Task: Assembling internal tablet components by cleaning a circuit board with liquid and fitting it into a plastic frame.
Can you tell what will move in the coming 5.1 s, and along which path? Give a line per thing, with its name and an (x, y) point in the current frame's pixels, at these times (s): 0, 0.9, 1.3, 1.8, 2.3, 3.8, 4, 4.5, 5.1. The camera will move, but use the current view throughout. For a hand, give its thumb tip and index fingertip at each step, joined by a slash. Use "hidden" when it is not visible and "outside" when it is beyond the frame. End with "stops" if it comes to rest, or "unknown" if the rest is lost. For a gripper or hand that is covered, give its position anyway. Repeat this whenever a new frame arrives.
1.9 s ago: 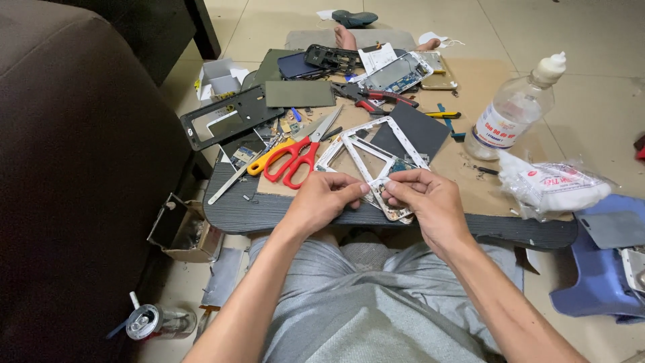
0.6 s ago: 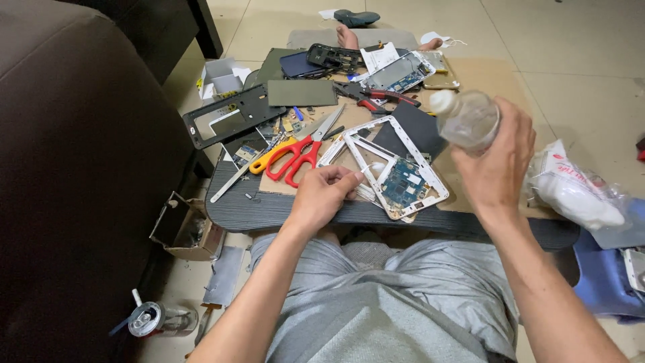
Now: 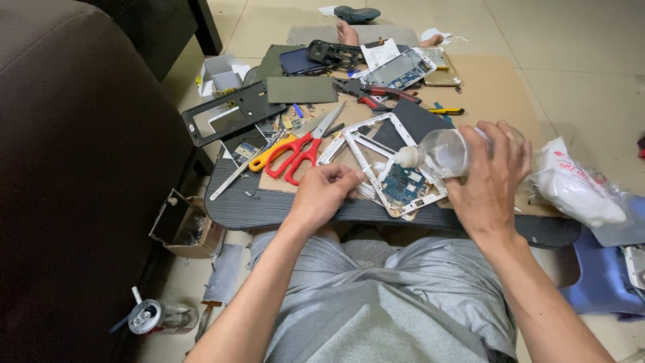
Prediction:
clear plastic bottle with white cap: (453, 152) (457, 151) (455, 151) (480, 119) (523, 108) (519, 114) stops
large white plastic tablet frame: (396, 164) (396, 164) (396, 164) (396, 164) (396, 164) (382, 154) stops
left hand: (360, 175)/(361, 188) (361, 177)/(361, 189) (361, 177)/(361, 189) (361, 178)/(361, 189) (353, 178)/(351, 183) (343, 179)/(339, 179) (338, 175)/(335, 176) (332, 174)/(329, 175) (328, 166)/(325, 168)
right hand: (445, 173)/(462, 130) (455, 175)/(454, 129) (457, 177)/(451, 129) (457, 150)/(502, 113) (490, 117)/(546, 112) (377, 201)/(412, 145) (377, 201)/(410, 146) (379, 201)/(406, 146) (377, 202)/(404, 148)

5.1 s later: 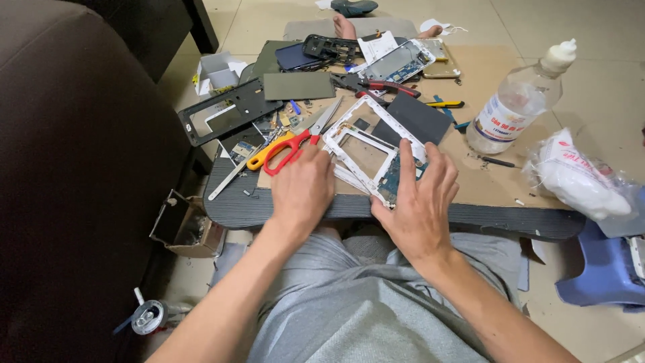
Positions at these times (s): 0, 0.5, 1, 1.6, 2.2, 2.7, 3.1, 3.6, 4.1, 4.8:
large white plastic tablet frame: (377, 150) (374, 149) (372, 149) (372, 147) (372, 147) (368, 146) (363, 143) (358, 139) (359, 138) (360, 132)
left hand: (325, 161)/(322, 163) (340, 180)/(334, 182) (349, 193)/(344, 195) (348, 197)/(347, 199) (339, 192)/(339, 198) (342, 192)/(340, 197) (338, 187)/(333, 193) (337, 181)/(331, 185) (344, 187)/(338, 190) (346, 187)/(343, 190)
right hand: (375, 197)/(400, 141) (376, 197)/(397, 142) (376, 195)/(392, 141) (375, 194)/(389, 140) (375, 195)/(388, 142) (376, 196)/(382, 143) (382, 190)/(391, 134) (381, 186)/(390, 189) (373, 185)/(384, 192) (376, 181)/(388, 196)

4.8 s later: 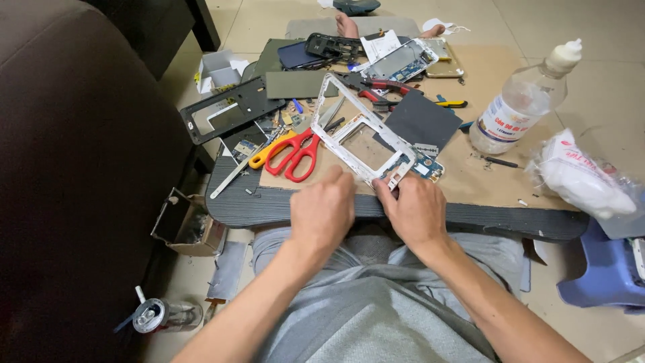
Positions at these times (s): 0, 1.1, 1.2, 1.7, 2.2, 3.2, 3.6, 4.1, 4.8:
left hand: (347, 187)/(344, 190) (345, 186)/(345, 188) (342, 182)/(341, 185) (334, 172)/(330, 176) (340, 180)/(333, 183) (340, 177)/(336, 183) (345, 180)/(340, 185) (341, 175)/(337, 180) (342, 183)/(339, 188)

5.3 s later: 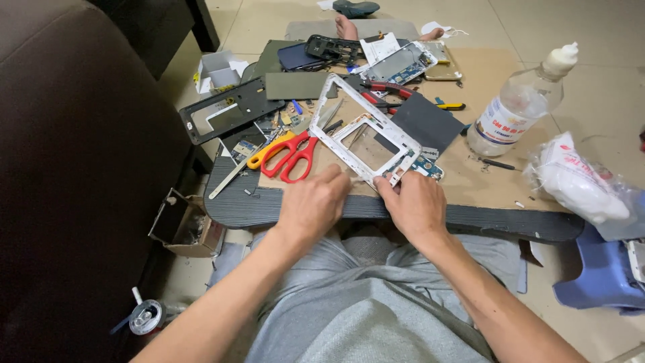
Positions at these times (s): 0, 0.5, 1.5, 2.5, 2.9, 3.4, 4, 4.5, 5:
left hand: (342, 185)/(338, 191) (339, 178)/(331, 185) (341, 178)/(333, 184) (343, 179)/(337, 183) (346, 176)/(340, 178) (346, 172)/(339, 177) (354, 176)/(347, 180) (352, 174)/(346, 178) (356, 180)/(349, 183)

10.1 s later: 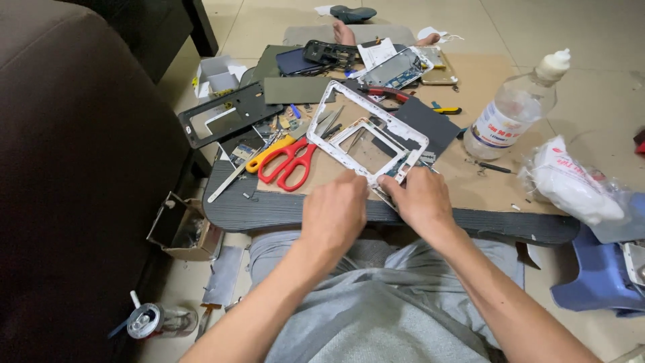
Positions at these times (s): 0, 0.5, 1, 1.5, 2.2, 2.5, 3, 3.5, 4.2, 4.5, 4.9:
left hand: (360, 189)/(357, 193) (358, 191)/(355, 193) (358, 190)/(354, 194) (354, 187)/(349, 190) (355, 185)/(350, 187) (353, 187)/(350, 190) (351, 184)/(350, 187) (360, 191)/(360, 192) (353, 184)/(352, 186) (354, 181)/(350, 187) (352, 179)/(351, 181)
right hand: (384, 178)/(403, 200) (384, 177)/(402, 199) (384, 175)/(398, 199) (383, 175)/(399, 195) (385, 177)/(401, 197) (386, 176)/(400, 197) (403, 165)/(441, 146) (376, 183)/(378, 179) (373, 180)/(388, 163) (376, 185)/(382, 184) (375, 186)/(379, 187)

